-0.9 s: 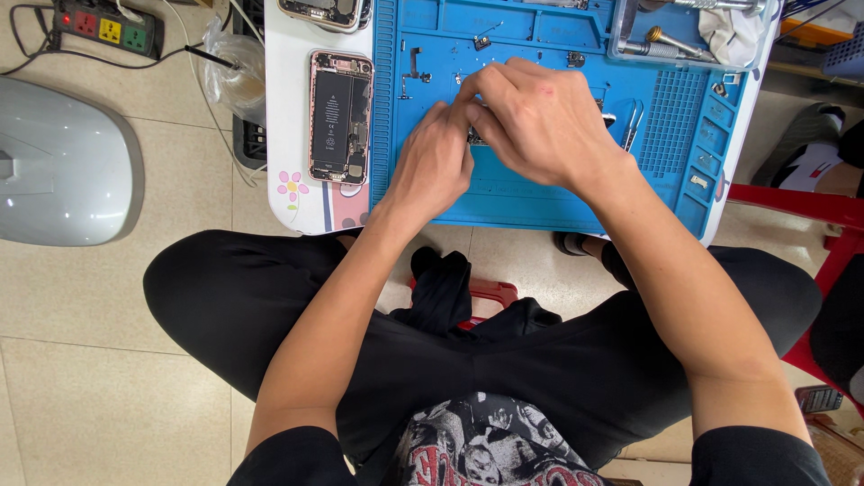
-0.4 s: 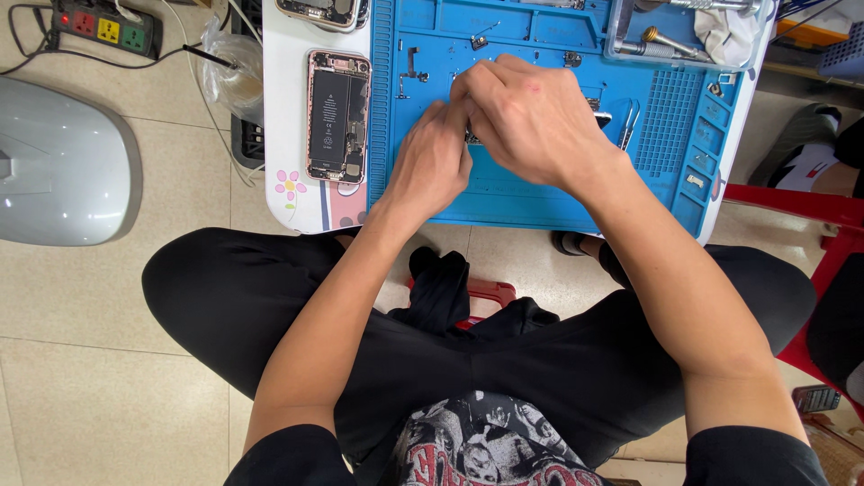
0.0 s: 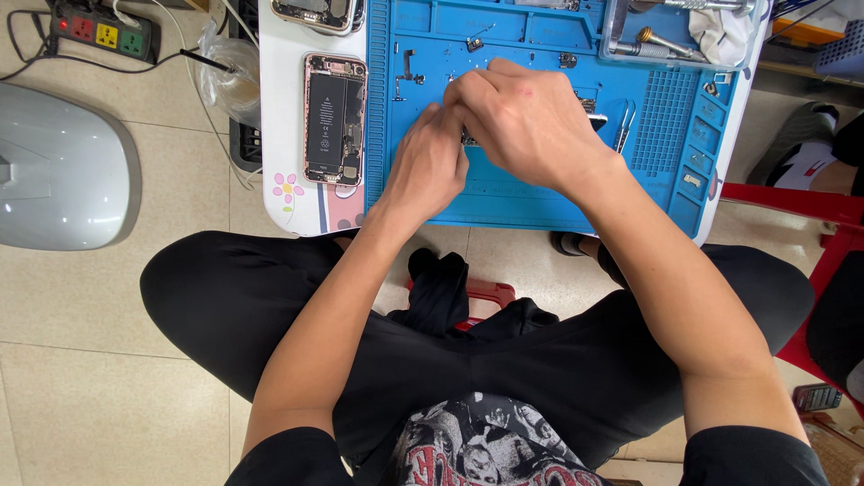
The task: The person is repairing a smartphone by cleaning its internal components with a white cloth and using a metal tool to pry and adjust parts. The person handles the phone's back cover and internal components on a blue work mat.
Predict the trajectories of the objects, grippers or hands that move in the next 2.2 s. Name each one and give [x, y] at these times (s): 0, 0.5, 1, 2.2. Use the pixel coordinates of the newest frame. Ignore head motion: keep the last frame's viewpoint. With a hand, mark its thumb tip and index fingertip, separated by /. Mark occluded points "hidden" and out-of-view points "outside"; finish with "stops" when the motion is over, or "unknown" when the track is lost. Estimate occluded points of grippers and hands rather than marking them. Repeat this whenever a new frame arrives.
silver precision screwdriver: [706, 4] [706, 4] [706, 4] [755, 17]
left hand: [450, 149]/[458, 127] [449, 148]/[462, 129] [451, 146]/[456, 139] [470, 143]/[478, 105]
right hand: [467, 97]/[463, 102] [476, 105]/[460, 98] [466, 98]/[464, 108] [743, 18]/[743, 6]

